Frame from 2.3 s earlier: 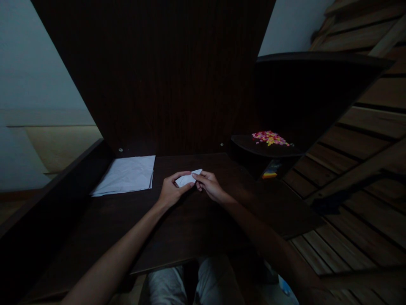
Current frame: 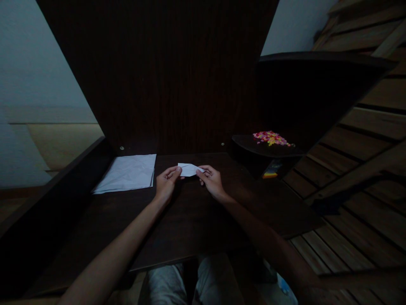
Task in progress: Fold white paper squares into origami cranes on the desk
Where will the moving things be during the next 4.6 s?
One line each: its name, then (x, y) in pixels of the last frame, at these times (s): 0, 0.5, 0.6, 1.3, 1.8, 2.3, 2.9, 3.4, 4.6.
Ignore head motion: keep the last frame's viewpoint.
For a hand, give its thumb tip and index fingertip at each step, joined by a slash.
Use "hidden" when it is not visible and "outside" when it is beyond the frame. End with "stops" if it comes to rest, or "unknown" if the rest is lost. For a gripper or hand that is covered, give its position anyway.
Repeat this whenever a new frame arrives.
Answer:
folded white origami paper: (189, 170) (188, 171) (188, 172) (188, 173) (190, 174) (189, 175) (191, 172) (197, 175) (191, 168)
left hand: (183, 168)/(181, 167) (183, 170)/(182, 171) (183, 170)/(181, 172) (185, 171)/(183, 173) (184, 170)/(186, 175) (185, 171)/(185, 175) (183, 169)/(184, 171) (192, 179)/(192, 184) (189, 174)/(190, 179)
right hand: (196, 171)/(198, 169) (197, 171)/(197, 170) (198, 170)/(196, 170) (194, 173)/(193, 175) (195, 172)/(195, 175) (195, 173)/(196, 174) (192, 174)/(192, 176) (203, 164)/(195, 169) (195, 172)/(195, 173)

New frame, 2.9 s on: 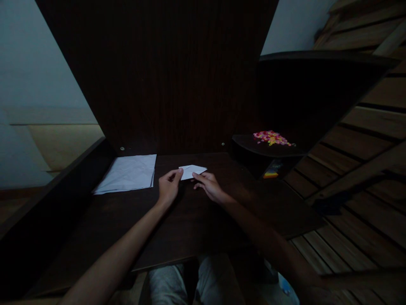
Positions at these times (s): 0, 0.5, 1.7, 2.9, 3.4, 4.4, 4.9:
left hand: (183, 170)/(185, 171) (192, 179)/(193, 184) (189, 174)/(190, 180) (186, 176)/(187, 175) (194, 181)/(191, 174) (188, 176)/(187, 173) (186, 176)/(181, 170)
right hand: (193, 175)/(192, 177) (204, 165)/(195, 169) (195, 172)/(196, 174) (193, 176)/(195, 175) (192, 177)/(196, 176) (193, 177)/(195, 175) (192, 178)/(193, 175)

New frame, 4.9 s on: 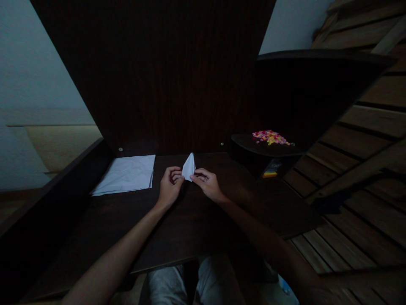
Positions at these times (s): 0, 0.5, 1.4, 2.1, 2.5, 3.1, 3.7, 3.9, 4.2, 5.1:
folded white origami paper: (189, 169) (188, 170) (189, 175) (193, 179) (193, 180) (194, 186) (197, 188) (194, 184) (187, 176) (187, 171)
left hand: (185, 177)/(180, 170) (189, 177)/(187, 176) (190, 177)/(189, 182) (192, 181)/(191, 186) (194, 182)/(191, 187) (196, 188)/(192, 190) (200, 195)/(198, 195) (198, 190)/(197, 187) (193, 182)/(190, 181) (192, 180)/(187, 178)
right hand: (191, 178)/(192, 175) (193, 177)/(197, 166) (193, 176)/(195, 175) (195, 174)/(196, 176) (194, 173)/(195, 174) (193, 174)/(193, 178) (197, 171)/(202, 182) (194, 173)/(193, 176) (190, 179)/(191, 182) (190, 179)/(191, 177)

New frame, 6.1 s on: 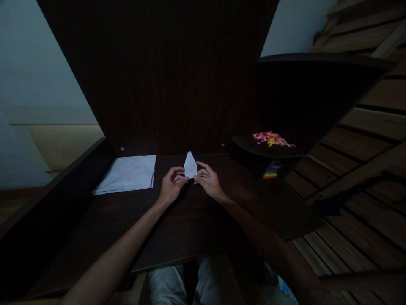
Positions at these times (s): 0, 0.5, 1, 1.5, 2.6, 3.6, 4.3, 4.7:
left hand: (190, 178)/(185, 171) (190, 178)/(186, 173) (189, 178)/(188, 173) (188, 176)/(187, 173) (183, 172)/(186, 173) (190, 177)/(186, 172) stops
right hand: (194, 177)/(195, 163) (194, 176)/(195, 166) (195, 175)/(196, 171) (196, 174)/(195, 170) (195, 175)/(194, 172) (198, 173)/(198, 171) stops

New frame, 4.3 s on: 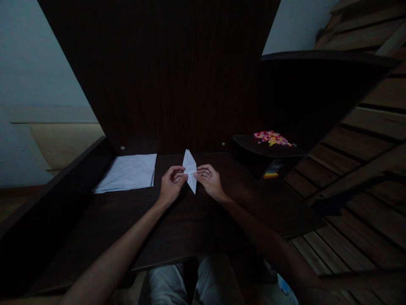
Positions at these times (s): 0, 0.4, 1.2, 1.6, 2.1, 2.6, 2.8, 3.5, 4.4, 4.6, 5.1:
right hand: (194, 175)/(199, 170) (193, 177)/(198, 171) (193, 176)/(198, 177) (193, 176)/(197, 177) (194, 176)/(200, 174) (193, 176)/(198, 171) (193, 177)/(196, 171) (193, 177)/(196, 175) stops

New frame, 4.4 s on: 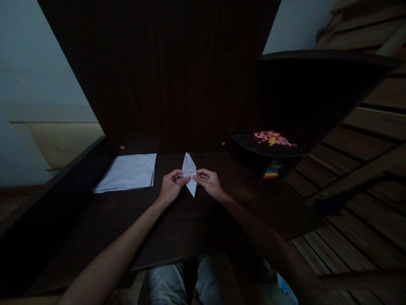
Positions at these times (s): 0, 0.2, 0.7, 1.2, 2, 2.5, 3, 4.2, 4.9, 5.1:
left hand: (192, 178)/(188, 177) (192, 177)/(188, 176) (192, 178)/(188, 176) (192, 179)/(189, 175) (192, 178)/(188, 173) (192, 178)/(188, 173) (190, 177)/(189, 176) (192, 177)/(191, 168) (190, 177)/(186, 165) (190, 177)/(186, 165)
right hand: (193, 177)/(194, 175) (193, 176)/(193, 176) (194, 175)/(194, 176) (193, 177)/(195, 178) (192, 177)/(195, 178) (193, 177)/(195, 178) (193, 176)/(193, 177) (194, 176)/(198, 169) (194, 176)/(193, 164) (195, 175)/(193, 166)

